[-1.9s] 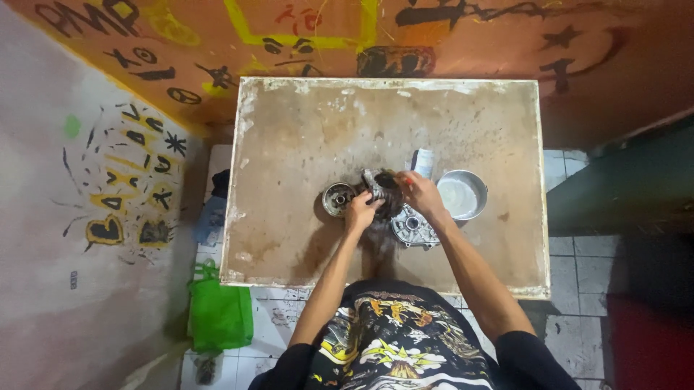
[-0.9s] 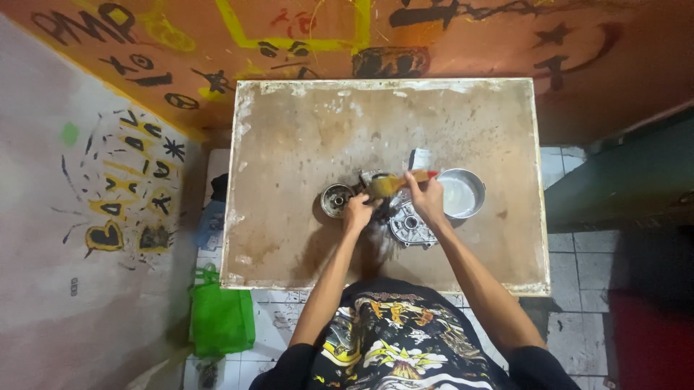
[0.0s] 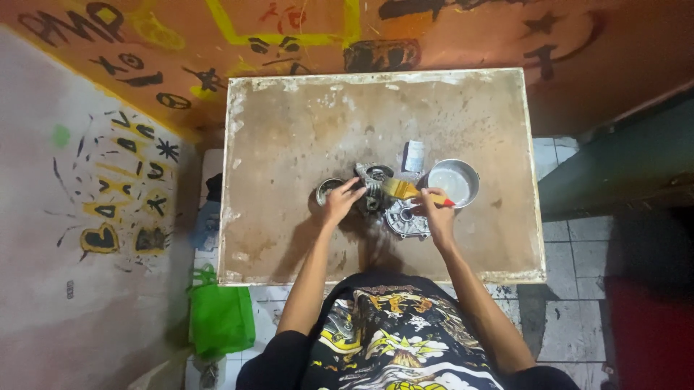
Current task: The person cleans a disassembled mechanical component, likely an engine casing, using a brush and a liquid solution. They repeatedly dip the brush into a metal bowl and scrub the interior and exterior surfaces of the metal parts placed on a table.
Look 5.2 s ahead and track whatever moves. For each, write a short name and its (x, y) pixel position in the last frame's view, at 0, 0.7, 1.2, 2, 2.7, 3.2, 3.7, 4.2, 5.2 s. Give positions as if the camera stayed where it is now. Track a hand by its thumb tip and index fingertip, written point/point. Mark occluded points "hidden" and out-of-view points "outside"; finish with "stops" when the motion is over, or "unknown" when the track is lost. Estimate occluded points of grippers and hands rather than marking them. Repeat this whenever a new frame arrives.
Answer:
paintbrush with yellow handle and red tip: (412, 192) (417, 186) (416, 190) (386, 215) (382, 226) (390, 219) (388, 218) (389, 211) (387, 211)
left hand: (364, 192)/(357, 180) (370, 181)/(365, 173) (371, 183)/(366, 172) (368, 181)/(366, 171) stops
right hand: (425, 191)/(422, 192) (433, 184)/(429, 187) (430, 188)/(427, 192) (391, 233)/(389, 227) (385, 242)/(386, 237) (395, 232)/(400, 232) (393, 232)/(401, 231) (393, 222)/(397, 223) (391, 224)/(396, 222)

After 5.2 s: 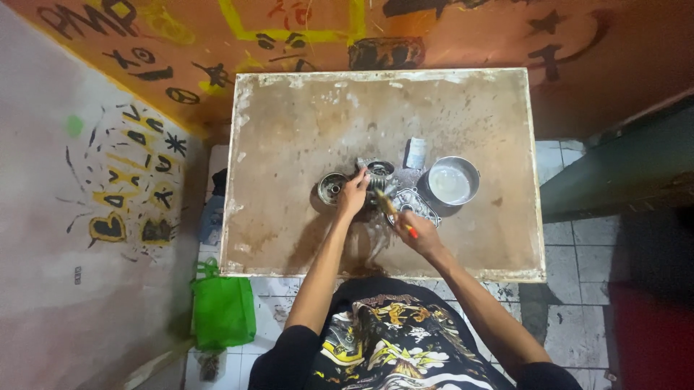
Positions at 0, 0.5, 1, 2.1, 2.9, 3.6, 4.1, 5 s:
paintbrush with yellow handle and red tip: (391, 209) (391, 215) (393, 214) (467, 191) (430, 185) (405, 187) (414, 190) (390, 221)
right hand: (395, 222)/(401, 221) (394, 227)/(399, 224) (396, 224)/(402, 225) (465, 188)/(469, 189) (453, 186)/(446, 189) (415, 185)/(412, 187) (427, 188)/(421, 190) (390, 227)/(395, 226)

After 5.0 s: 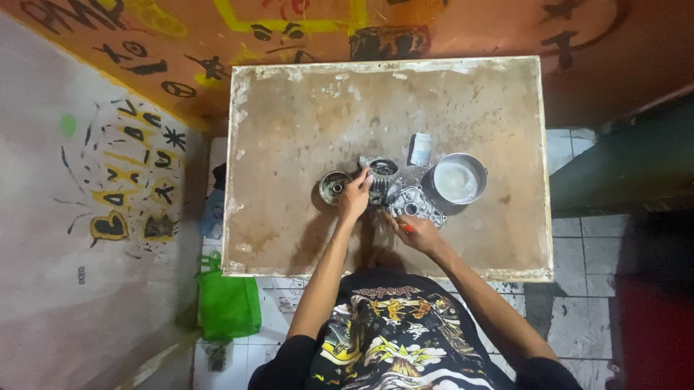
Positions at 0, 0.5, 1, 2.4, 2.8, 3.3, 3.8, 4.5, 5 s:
paintbrush with yellow handle and red tip: (393, 220) (394, 210) (424, 185) (422, 190) (425, 186) (423, 182) (423, 181) (429, 184) (423, 181)
left hand: (371, 177)/(368, 166) (370, 176)/(368, 166) (376, 173)/(374, 164) (386, 175)/(379, 166) (393, 169)/(386, 161) (387, 175)/(368, 161) (369, 188)/(355, 175) (381, 190)/(373, 189) (378, 195)/(368, 191)
right hand: (393, 226)/(398, 225) (400, 215)/(399, 210) (430, 190)/(429, 190) (428, 189)/(424, 192) (432, 185)/(426, 187) (431, 180)/(425, 187) (431, 180)/(425, 185) (439, 183)/(431, 187) (430, 182)/(425, 187)

